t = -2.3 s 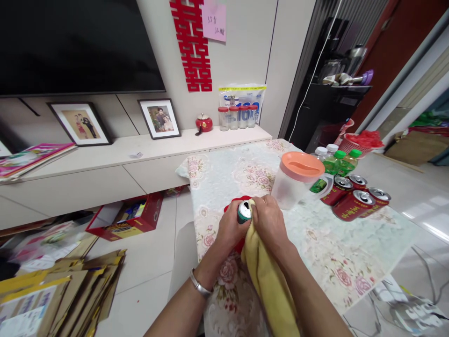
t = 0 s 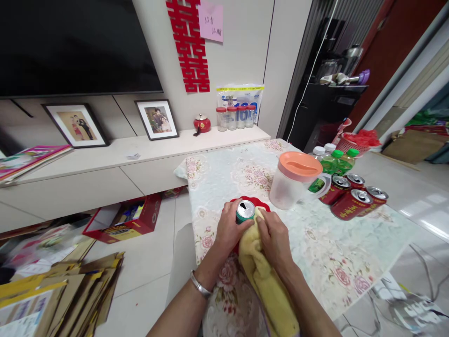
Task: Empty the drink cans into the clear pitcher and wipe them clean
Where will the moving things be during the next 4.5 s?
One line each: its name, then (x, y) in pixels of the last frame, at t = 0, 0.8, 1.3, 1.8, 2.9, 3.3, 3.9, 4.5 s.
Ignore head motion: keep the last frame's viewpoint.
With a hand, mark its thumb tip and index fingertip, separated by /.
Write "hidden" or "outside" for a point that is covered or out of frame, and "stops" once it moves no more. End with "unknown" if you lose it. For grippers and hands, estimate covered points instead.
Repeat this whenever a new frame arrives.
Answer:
green drink can: (245, 213) (244, 214) (245, 215) (244, 215) (243, 212) (243, 213) (312, 219) (372, 226)
yellow cloth: (265, 276) (266, 279) (265, 277) (262, 277) (269, 282) (271, 285) (268, 263) (265, 256)
left hand: (249, 220)/(244, 199) (247, 220)/(243, 197) (246, 221)/(244, 200) (248, 222)/(244, 203) (246, 223)/(232, 206) (250, 250)/(243, 233) (248, 253)/(252, 240) (245, 256)/(256, 252)
right hand: (260, 217)/(254, 213) (256, 218)/(252, 218) (257, 208)/(253, 205) (258, 223)/(253, 221) (243, 215)/(245, 203) (241, 219)/(242, 201) (305, 225)/(310, 201) (364, 219)/(376, 214)

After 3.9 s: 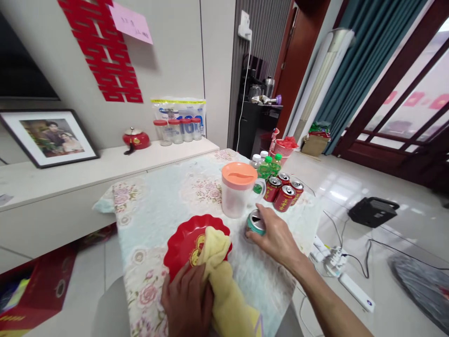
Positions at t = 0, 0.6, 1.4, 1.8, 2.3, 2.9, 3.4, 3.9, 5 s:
green drink can: (255, 224) (299, 213) stops
yellow cloth: (224, 286) (220, 281) (248, 291) (233, 296) (230, 300) (224, 295) (234, 274) stops
left hand: (202, 285)/(204, 267) (198, 291)/(210, 279) (238, 333)/(246, 332) (209, 304)/(213, 290) (207, 270)/(199, 248) (195, 276)/(188, 243) (195, 277)/(187, 244) (196, 276)/(196, 241) (243, 212)/(215, 178)
right hand: (252, 231)/(253, 206) (294, 208)/(300, 201) (264, 247)/(261, 239) (225, 248)/(223, 256) (231, 249)/(229, 234) (232, 263)/(233, 229) (232, 261)/(236, 225) (229, 262)/(222, 231) (237, 174)/(243, 175)

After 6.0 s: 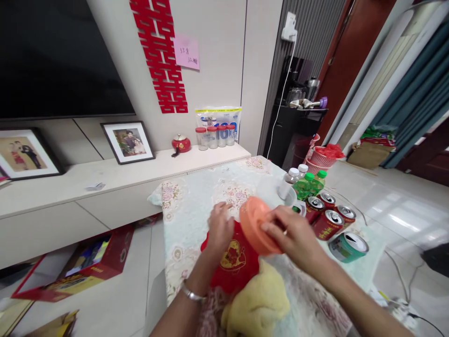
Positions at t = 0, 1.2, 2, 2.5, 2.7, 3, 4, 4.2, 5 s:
green drink can: (348, 247) (348, 247) (348, 246) (349, 245) (340, 222) (320, 208) (300, 208) stops
orange pitcher lid: (260, 226) (224, 253) stops
clear plastic pitcher: (276, 198) (280, 219) (282, 229) (280, 232) (281, 228) (281, 228) (278, 229) stops
left hand: (223, 219)/(225, 208) (284, 253)/(278, 237) (271, 235)/(262, 247) stops
right hand: (263, 221)/(267, 227) (280, 246)/(277, 246) (337, 246)/(358, 236) (338, 245)/(349, 230) (328, 230)/(334, 203) (323, 220)/(314, 197) (317, 212)/(293, 199) (312, 210)/(289, 203) (296, 212)/(288, 211)

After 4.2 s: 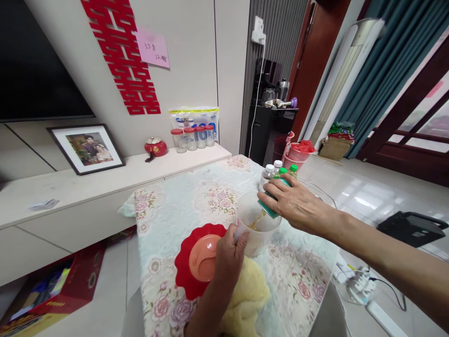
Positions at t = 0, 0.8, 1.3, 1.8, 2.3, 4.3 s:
right hand: (282, 202)/(263, 198) (269, 206)/(262, 206) (267, 206)/(261, 207) (265, 206)/(260, 206) (284, 207)/(264, 194) (298, 217)/(304, 213)

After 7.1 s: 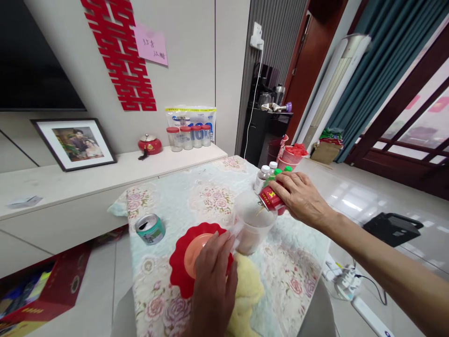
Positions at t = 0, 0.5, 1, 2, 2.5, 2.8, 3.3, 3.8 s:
red drink can: (272, 196) (270, 197) (269, 196) (268, 195) (266, 197) (264, 197) (263, 201) (299, 214)
left hand: (228, 260)/(233, 239) (229, 258)/(238, 238) (231, 255)/(240, 236) (231, 256)/(240, 236) (231, 256)/(240, 236) (231, 256)/(239, 236) (231, 256)/(240, 237) (231, 273)/(231, 242)
right hand: (281, 195)/(269, 183) (282, 193)/(266, 185) (277, 191)/(264, 186) (272, 190)/(260, 187) (272, 190)/(259, 188) (269, 192)/(258, 189) (276, 196)/(256, 190) (288, 238)/(281, 196)

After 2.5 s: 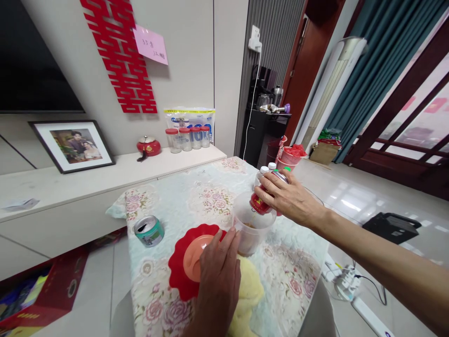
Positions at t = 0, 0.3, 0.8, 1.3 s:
red drink can: (265, 198) (263, 198) (262, 202) (298, 214)
left hand: (231, 257)/(239, 237) (230, 257)/(239, 237) (230, 257)/(239, 238) (230, 275)/(230, 243)
right hand: (270, 191)/(258, 189) (268, 193)/(257, 190) (275, 197)/(255, 191) (287, 239)/(280, 197)

